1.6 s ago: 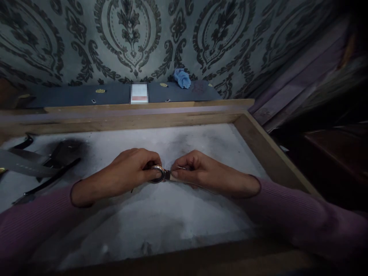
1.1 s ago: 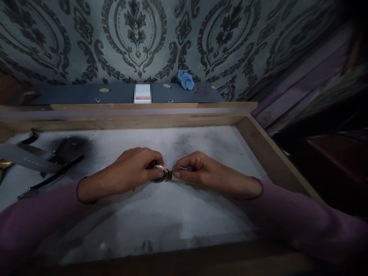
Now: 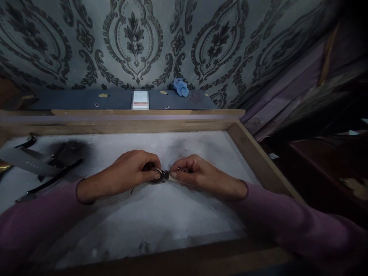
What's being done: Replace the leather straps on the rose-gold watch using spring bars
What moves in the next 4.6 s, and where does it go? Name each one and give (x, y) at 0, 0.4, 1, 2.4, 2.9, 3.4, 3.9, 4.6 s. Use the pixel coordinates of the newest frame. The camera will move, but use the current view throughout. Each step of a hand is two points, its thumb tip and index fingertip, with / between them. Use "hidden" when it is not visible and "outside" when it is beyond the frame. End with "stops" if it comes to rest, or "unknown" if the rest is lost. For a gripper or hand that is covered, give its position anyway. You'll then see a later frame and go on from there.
rose-gold watch case: (157, 176) (157, 175) (157, 175) (158, 171) (150, 169) (149, 173) (150, 172) (159, 167)
leather strap with beige underside: (174, 178) (174, 178) (174, 179) (181, 175) (180, 175) (182, 175) (182, 171) (186, 170)
thin metal spring bar tool: (182, 169) (182, 169) (182, 170) (191, 165) (189, 166) (188, 163) (191, 161) (201, 161)
left hand: (159, 174)/(158, 179) (159, 175)/(158, 179) (159, 175)/(158, 179) (162, 171)/(161, 175) (154, 170)/(152, 174) (153, 172)/(150, 177) (155, 172)/(151, 177) (166, 164)/(164, 170)
right hand: (168, 174)/(172, 184) (169, 174)/(172, 184) (169, 174)/(172, 184) (174, 169)/(178, 180) (174, 170)/(180, 179) (174, 169)/(177, 176) (176, 166)/(174, 162) (184, 162)/(175, 161)

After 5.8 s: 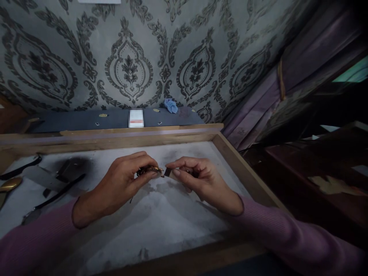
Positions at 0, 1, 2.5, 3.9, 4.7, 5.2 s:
rose-gold watch case: (154, 171) (155, 174) (151, 184) (151, 186) (146, 185) (147, 185)
leather strap with beige underside: (172, 175) (169, 178) (164, 187) (161, 190) (160, 190) (166, 190)
thin metal spring bar tool: (187, 169) (183, 176) (175, 180) (170, 182) (168, 182) (166, 176)
left hand: (157, 172)/(159, 174) (156, 174)/(158, 178) (154, 182)/(155, 186) stops
right hand: (172, 171)/(165, 170) (171, 177)/(161, 177) (162, 185)/(161, 191) (159, 189)/(159, 194) (156, 187)/(160, 190) (163, 175)/(162, 183)

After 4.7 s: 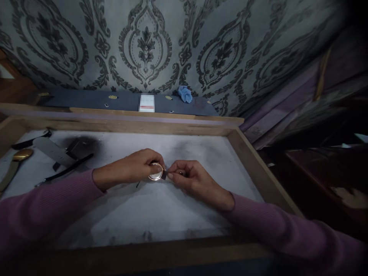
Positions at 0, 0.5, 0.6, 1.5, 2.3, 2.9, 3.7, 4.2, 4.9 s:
thin metal spring bar tool: (179, 172) (177, 166) (177, 164) (179, 166) (172, 172) stops
right hand: (166, 175)/(169, 179) (174, 165)/(171, 172) (179, 163)/(171, 166) (180, 165)/(184, 175) (172, 172)/(176, 181) (170, 170)/(177, 178) stops

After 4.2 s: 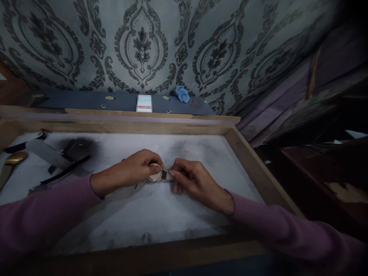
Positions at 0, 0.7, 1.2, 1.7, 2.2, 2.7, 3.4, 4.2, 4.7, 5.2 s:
right hand: (169, 171)/(174, 181) (168, 170)/(175, 180) (166, 170)/(175, 180) (168, 171)/(174, 182) (169, 170)/(168, 171) (170, 172)/(176, 185) (171, 172)/(175, 186) (170, 171)/(172, 184) stops

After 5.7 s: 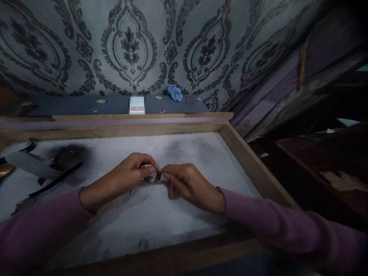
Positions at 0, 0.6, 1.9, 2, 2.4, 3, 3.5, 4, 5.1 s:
right hand: (166, 176)/(165, 188) (166, 174)/(167, 188) (166, 175)/(167, 188) (166, 175)/(167, 188) (165, 175)/(167, 188) (164, 174)/(164, 186) (164, 174)/(162, 185) (164, 173)/(158, 183) (166, 173)/(155, 177)

